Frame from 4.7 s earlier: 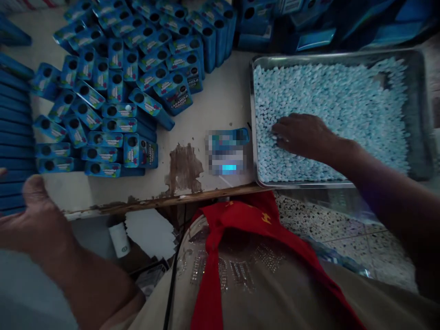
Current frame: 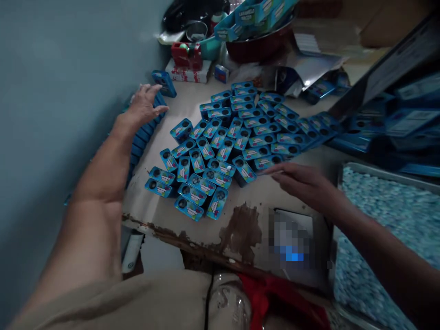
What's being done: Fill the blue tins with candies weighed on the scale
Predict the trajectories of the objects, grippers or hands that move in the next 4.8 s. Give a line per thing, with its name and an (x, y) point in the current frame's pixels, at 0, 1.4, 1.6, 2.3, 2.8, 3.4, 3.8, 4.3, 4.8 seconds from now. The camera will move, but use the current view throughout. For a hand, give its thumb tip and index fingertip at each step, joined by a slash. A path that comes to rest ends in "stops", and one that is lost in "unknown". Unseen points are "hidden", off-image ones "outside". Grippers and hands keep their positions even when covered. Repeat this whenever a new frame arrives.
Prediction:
left hand: (169, 112)/(163, 94) (187, 210)/(176, 187) (198, 223)/(195, 202) (272, 238)/(283, 235) (256, 230)/(268, 226) (261, 230)/(267, 225) (261, 234)/(270, 228) (260, 226)/(266, 222) (249, 222)/(257, 218)
right hand: (266, 174)/(259, 178) (387, 252)/(400, 240) (377, 252)/(383, 239) (359, 242)/(353, 234) (347, 227)/(315, 219) (367, 256)/(362, 240) (377, 263)/(370, 263) (370, 245)/(365, 245) (343, 230)/(327, 228)

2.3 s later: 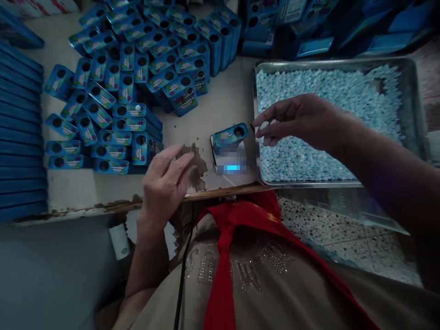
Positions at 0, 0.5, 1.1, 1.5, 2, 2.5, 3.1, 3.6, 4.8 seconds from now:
left hand: (192, 164)/(195, 154) (184, 165)/(190, 156) (190, 164)/(195, 158) (190, 167)/(197, 158) (191, 162)/(197, 157) (183, 163)/(190, 157) (194, 168)/(203, 161) (190, 169)/(198, 163) (188, 167)/(196, 163)
right hand: (255, 134)/(251, 129) (248, 127)/(231, 134) (279, 149)/(274, 139) (285, 150)/(281, 153) (266, 134)/(264, 135) (244, 130)/(234, 134) (276, 156)/(273, 154) (275, 140)/(275, 141) (282, 130)/(287, 119)

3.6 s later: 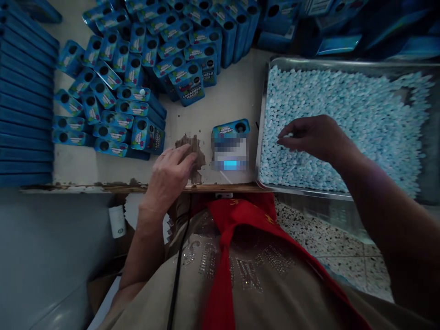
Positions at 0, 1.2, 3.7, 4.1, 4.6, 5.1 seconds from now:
blue candy tin: (231, 132) (231, 132) outside (8, 1) stops
blue candy tin: (188, 82) (188, 82) (188, 82) (180, 91) (227, 120) (233, 128)
left hand: (187, 161)/(196, 156) (185, 159)/(194, 156) outside (30, 125)/(33, 116) unknown
right hand: (277, 141)/(277, 142) (285, 132)/(292, 120) (215, 100)/(222, 108) (190, 91)/(190, 86) (232, 123)/(232, 125) (288, 134)/(286, 124)

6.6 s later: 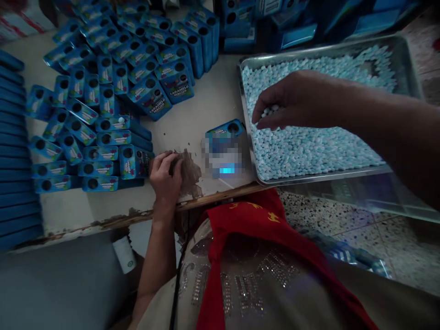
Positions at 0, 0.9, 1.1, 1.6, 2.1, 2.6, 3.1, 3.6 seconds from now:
blue candy tin: (225, 134) (225, 134) (225, 134) (225, 134) (225, 134) (224, 136) (242, 125) (239, 130)
handful of pale blue candies: (269, 112) (250, 109) (245, 115) hidden hidden hidden hidden hidden
left hand: (177, 160)/(178, 157) (185, 164)/(186, 158) (189, 166)/(188, 157) (189, 168)/(186, 156) (203, 156)/(196, 140) (224, 144)/(211, 121) (233, 136)/(243, 127) (239, 134)/(235, 122)
right hand: (258, 128)/(253, 123) (241, 123)/(235, 125) (239, 127)/(229, 127) (282, 116)/(281, 112) (236, 129)/(236, 125) (226, 119)/(231, 115) (256, 114)/(256, 125) (248, 117)/(258, 121)

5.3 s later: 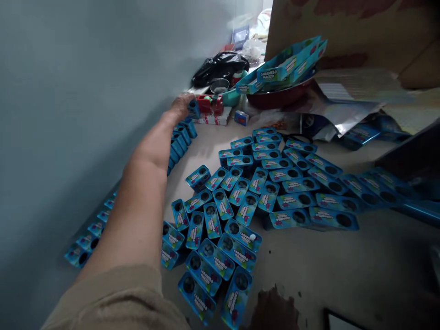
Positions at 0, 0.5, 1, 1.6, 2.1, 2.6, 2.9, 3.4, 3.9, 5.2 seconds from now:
blue candy tin: (192, 109) (190, 128) (195, 122) stops
blue candy tin: (289, 220) (289, 220) (289, 220) (294, 219) outside outside stops
left hand: (202, 98)/(191, 104) (201, 114)/(194, 121) (177, 124)/(164, 127) (180, 233)/(181, 219) (162, 245)/(149, 215) outside outside outside outside/(363, 313) outside/(341, 299)

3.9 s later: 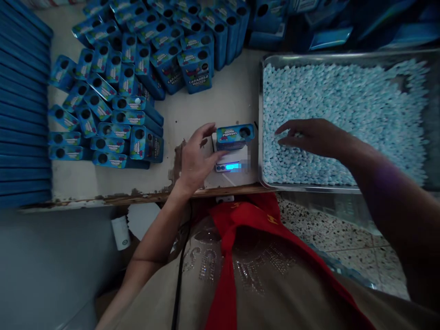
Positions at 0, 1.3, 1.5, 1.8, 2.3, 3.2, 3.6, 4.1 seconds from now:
blue candy tin: (234, 136) (234, 136) (234, 136) (234, 136) (234, 136) (238, 138) (254, 133) (232, 134)
left hand: (227, 147)/(215, 129) (221, 149)/(201, 127) (202, 156)/(183, 135) (199, 163)/(180, 139) (204, 156)/(196, 144) (234, 143)/(233, 129) (242, 135)/(259, 126) (227, 141)/(216, 124)
right hand: (278, 140)/(274, 137) (270, 130)/(270, 125) (249, 131)/(254, 131) (241, 125)/(247, 127) (294, 136)/(301, 127) (296, 128)/(292, 125) (269, 117)/(272, 123) unknown

